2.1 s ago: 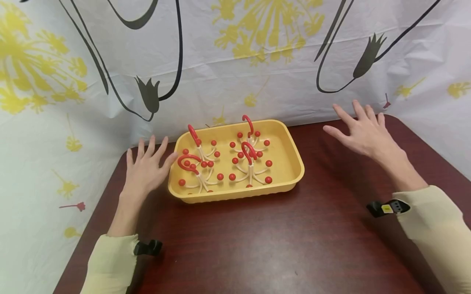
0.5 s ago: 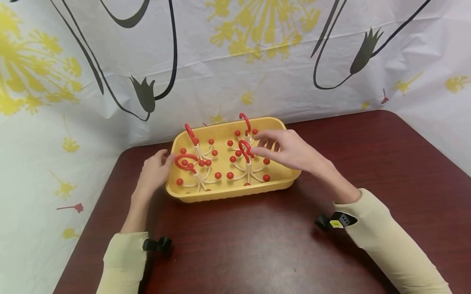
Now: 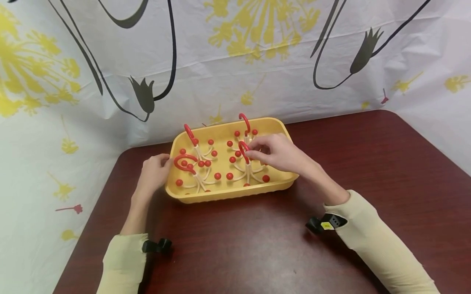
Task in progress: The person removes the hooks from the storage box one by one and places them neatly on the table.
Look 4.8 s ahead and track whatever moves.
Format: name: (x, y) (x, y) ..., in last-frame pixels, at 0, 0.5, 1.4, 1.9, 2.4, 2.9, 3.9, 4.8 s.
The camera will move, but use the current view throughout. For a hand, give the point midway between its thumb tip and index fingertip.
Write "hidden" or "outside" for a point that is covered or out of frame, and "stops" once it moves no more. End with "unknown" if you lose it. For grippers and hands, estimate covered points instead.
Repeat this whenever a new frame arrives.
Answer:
red and cream multi-prong hook: (248, 167) (246, 162) (279, 132) (303, 118) (308, 122) (309, 127) stops
right hand: (251, 157) (253, 152) (291, 115) (318, 100) (322, 105) (322, 111) (325, 102) (281, 119)

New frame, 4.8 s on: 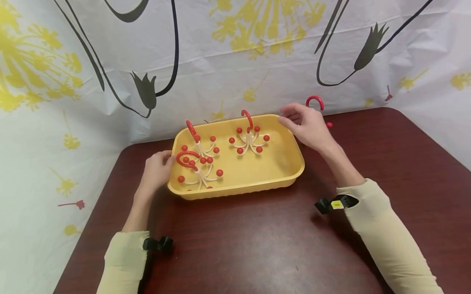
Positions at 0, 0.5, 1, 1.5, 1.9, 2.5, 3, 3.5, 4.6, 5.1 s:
red and cream multi-prong hook: (249, 134) (249, 134) (249, 134) (249, 137) (253, 129) (276, 118) (307, 110) (337, 102) (361, 111) (364, 118)
right hand: (284, 116) (262, 124) (253, 125) (255, 124) (262, 116) (293, 98) (330, 85) (363, 77) (385, 90) (385, 100)

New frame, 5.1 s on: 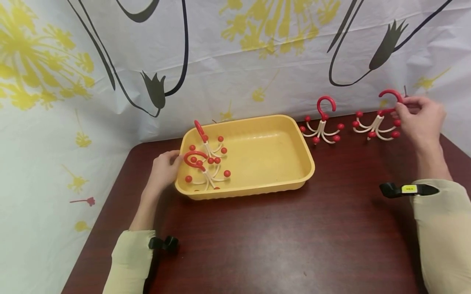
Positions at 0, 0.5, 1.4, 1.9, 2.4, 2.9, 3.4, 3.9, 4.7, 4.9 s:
right hand: (402, 101) (403, 100) (373, 89) (337, 99) (298, 117) (253, 135) (218, 151) (203, 157) (203, 153) (204, 149)

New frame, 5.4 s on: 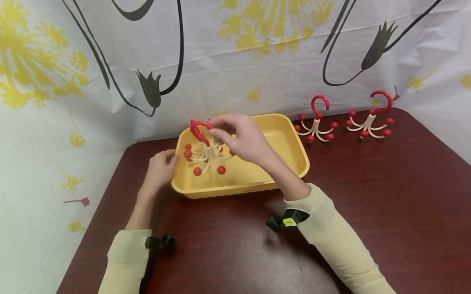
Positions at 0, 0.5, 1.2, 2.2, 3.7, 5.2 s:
red and cream multi-prong hook: (210, 151) (227, 145) (266, 139) (334, 137) (335, 157) (334, 157)
right hand: (212, 132) (234, 125) (282, 113) (357, 115) (355, 141) (346, 128)

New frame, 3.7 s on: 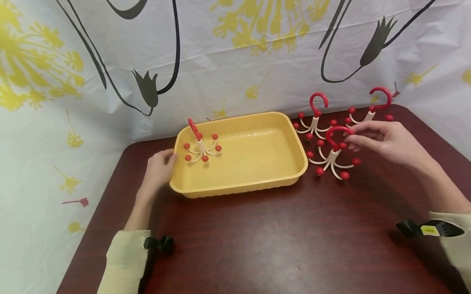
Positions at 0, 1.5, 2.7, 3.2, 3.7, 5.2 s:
right hand: (353, 139) (344, 126) (267, 134) (239, 140) (216, 140) (197, 134)

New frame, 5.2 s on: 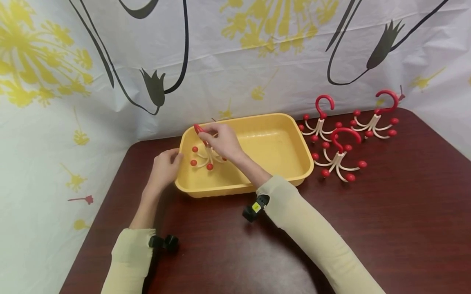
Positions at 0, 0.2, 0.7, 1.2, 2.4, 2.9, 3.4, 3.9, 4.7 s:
red and cream multi-prong hook: (208, 151) (212, 151) (217, 145) (236, 137) (315, 116) (361, 110) (389, 120) (416, 130) (400, 149)
right hand: (203, 134) (206, 134) (216, 127) (240, 117) (340, 88) (398, 78) unknown

